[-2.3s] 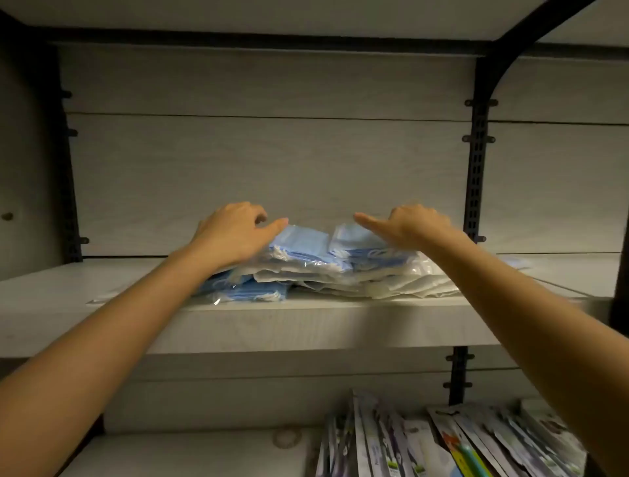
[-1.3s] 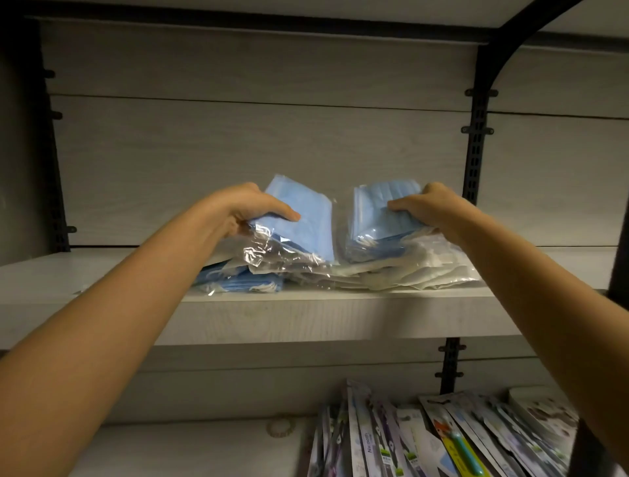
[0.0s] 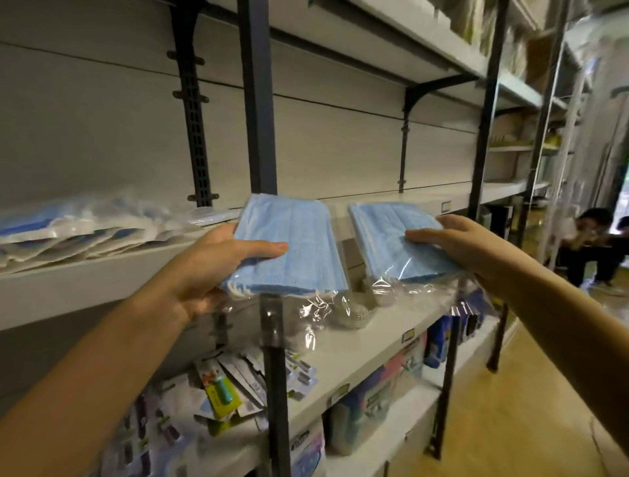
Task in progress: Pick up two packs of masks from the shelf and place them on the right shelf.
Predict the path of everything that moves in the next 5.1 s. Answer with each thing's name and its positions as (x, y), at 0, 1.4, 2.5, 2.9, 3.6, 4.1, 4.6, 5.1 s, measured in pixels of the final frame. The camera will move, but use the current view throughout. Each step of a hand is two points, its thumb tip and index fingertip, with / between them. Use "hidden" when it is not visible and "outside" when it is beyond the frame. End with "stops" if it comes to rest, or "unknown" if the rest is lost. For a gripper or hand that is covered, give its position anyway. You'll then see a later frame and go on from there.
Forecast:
clear pack of blue masks: (286, 250) (346, 177) (359, 196) stops
clear pack of blue masks: (405, 244) (365, 187) (338, 213) (338, 213) (338, 213) hidden hidden hidden
left hand: (291, 248)/(283, 232) (334, 177)/(329, 177) (353, 193)/(333, 200) (342, 186)/(321, 176) (306, 220)/(276, 206) (152, 286)/(97, 261) outside outside
right hand: (399, 232)/(417, 227) (370, 181)/(368, 184) (380, 180)/(379, 186) (379, 177)/(369, 170) (341, 212)/(322, 205) (249, 247)/(218, 231) (74, 237)/(51, 226) outside

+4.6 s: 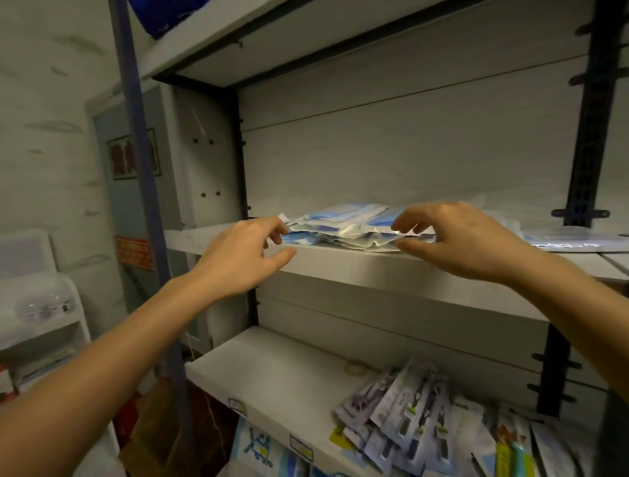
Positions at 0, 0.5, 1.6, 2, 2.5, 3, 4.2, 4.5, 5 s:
white-edged labeled mask pack: hidden (275, 218) (278, 221) (282, 221) (264, 204) (289, 207) outside hidden hidden
white-edged labeled mask pack: (344, 215) (344, 215) (345, 213) (339, 207) (332, 201) (356, 216) hidden hidden hidden
left hand: (298, 245)/(293, 227) (281, 198)/(278, 200) (266, 212)/(257, 224) (280, 219)/(276, 223) (263, 206)/(262, 208) (280, 205)/(303, 199) outside unknown
right hand: (392, 237)/(387, 226) (350, 207)/(356, 208) (332, 204)/(363, 201) (332, 196)/(361, 197) (335, 193)/(361, 199) (365, 209)/(406, 225) unknown

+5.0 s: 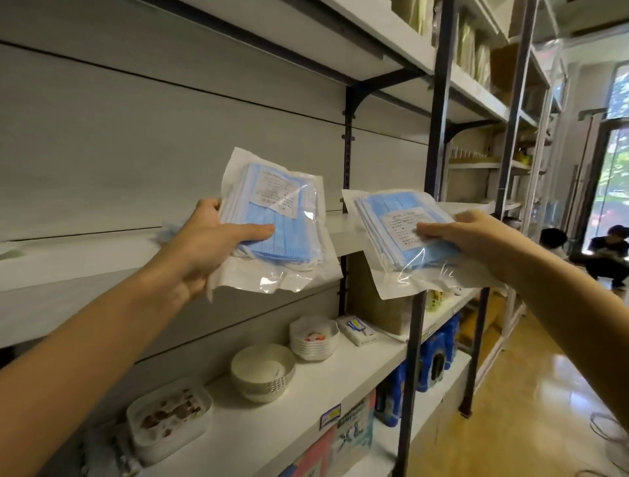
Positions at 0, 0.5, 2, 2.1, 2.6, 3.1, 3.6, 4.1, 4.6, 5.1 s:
white-edged labeled mask pack: (275, 222) (331, 208) (348, 196) (336, 196) (330, 217) (334, 218) (334, 218) hidden hidden hidden
white-edged labeled mask pack: (408, 236) (420, 207) (384, 208) (388, 208) (388, 208) (388, 208) hidden hidden hidden hidden
left hand: (275, 225)/(245, 206) (332, 211)/(305, 200) (330, 201)/(328, 198) (323, 200)/(313, 197) (325, 216)/(293, 213) (322, 204)/(295, 202) (290, 247)/(249, 236) unknown
right hand: (410, 227)/(425, 239) (407, 200)/(412, 207) (344, 210)/(345, 217) (349, 203)/(348, 206) (362, 200)/(359, 204) (347, 198)/(338, 193) (310, 228)/(286, 210) (122, 344)/(56, 298) unknown

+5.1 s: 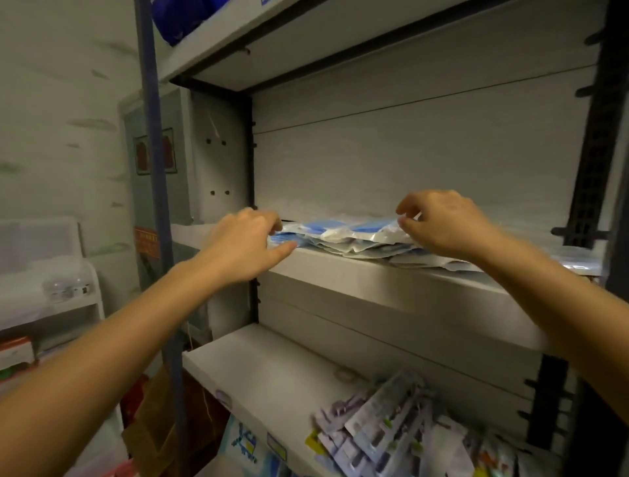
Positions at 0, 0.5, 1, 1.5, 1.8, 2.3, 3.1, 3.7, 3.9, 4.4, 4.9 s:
white-edged labeled mask pack: (322, 227) (322, 227) (322, 227) (329, 229) (340, 226) (333, 206) (388, 303) outside hidden hidden hidden
white-edged labeled mask pack: (374, 229) (374, 229) (378, 226) (376, 209) (378, 213) (365, 210) (511, 445) hidden hidden hidden hidden
left hand: (300, 237)/(284, 222) (302, 212)/(300, 204) (283, 213)/(285, 208) (329, 224)/(314, 230) (332, 226)/(327, 214) (313, 207)/(322, 206) (333, 290)/(366, 285) unknown
right hand: (397, 214)/(393, 208) (366, 193)/(409, 212) (359, 229)/(406, 227) (381, 200)/(415, 204) (387, 205)/(422, 205) (391, 206)/(404, 218) (546, 428)/outside unknown

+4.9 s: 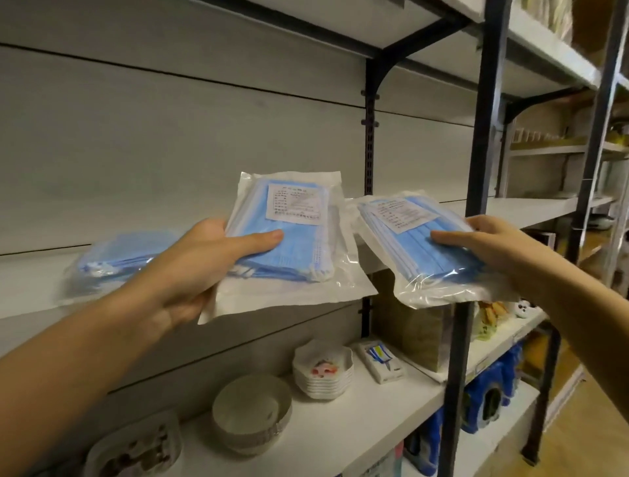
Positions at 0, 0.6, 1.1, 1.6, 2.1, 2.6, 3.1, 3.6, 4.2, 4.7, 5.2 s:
white-edged labeled mask pack: (287, 241) (331, 208) (321, 223) (310, 228) stops
white-edged labeled mask pack: (425, 246) (423, 201) (389, 212) (404, 213) (404, 213) hidden hidden hidden hidden hidden hidden
left hand: (287, 235)/(290, 235) (330, 209)/(325, 213) (332, 216)/(302, 232) (313, 199)/(292, 213) (302, 221)/(260, 223) (40, 381)/outside unknown
right hand: (423, 234)/(441, 234) (407, 196)/(412, 192) (369, 210)/(374, 212) (375, 195)/(369, 194) (341, 212)/(320, 199) (208, 292)/(162, 267) unknown

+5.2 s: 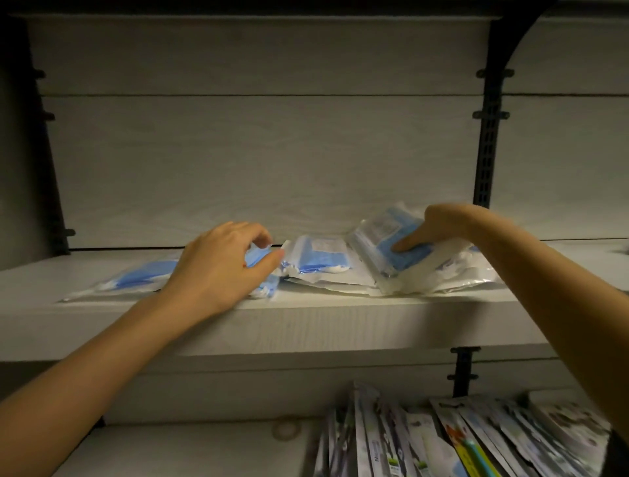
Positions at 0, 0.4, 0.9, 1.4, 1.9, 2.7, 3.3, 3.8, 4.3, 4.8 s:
white-edged labeled mask pack: (322, 260) (322, 260) (326, 262) (325, 262) (331, 258) (385, 254) outside outside outside outside
white-edged labeled mask pack: (401, 246) (423, 218) (436, 227) (428, 227) (428, 230) (567, 277) outside hidden outside outside
left hand: (288, 246)/(274, 240) (331, 242)/(284, 261) (344, 258)/(300, 250) (336, 260)/(295, 246) (338, 261)/(300, 250) (388, 266)/(381, 259) outside unknown
right hand: (392, 249)/(421, 250) (418, 219)/(436, 221) (434, 232)/(450, 232) (427, 229)/(442, 227) (427, 232)/(443, 232) (575, 291)/(588, 293) unknown

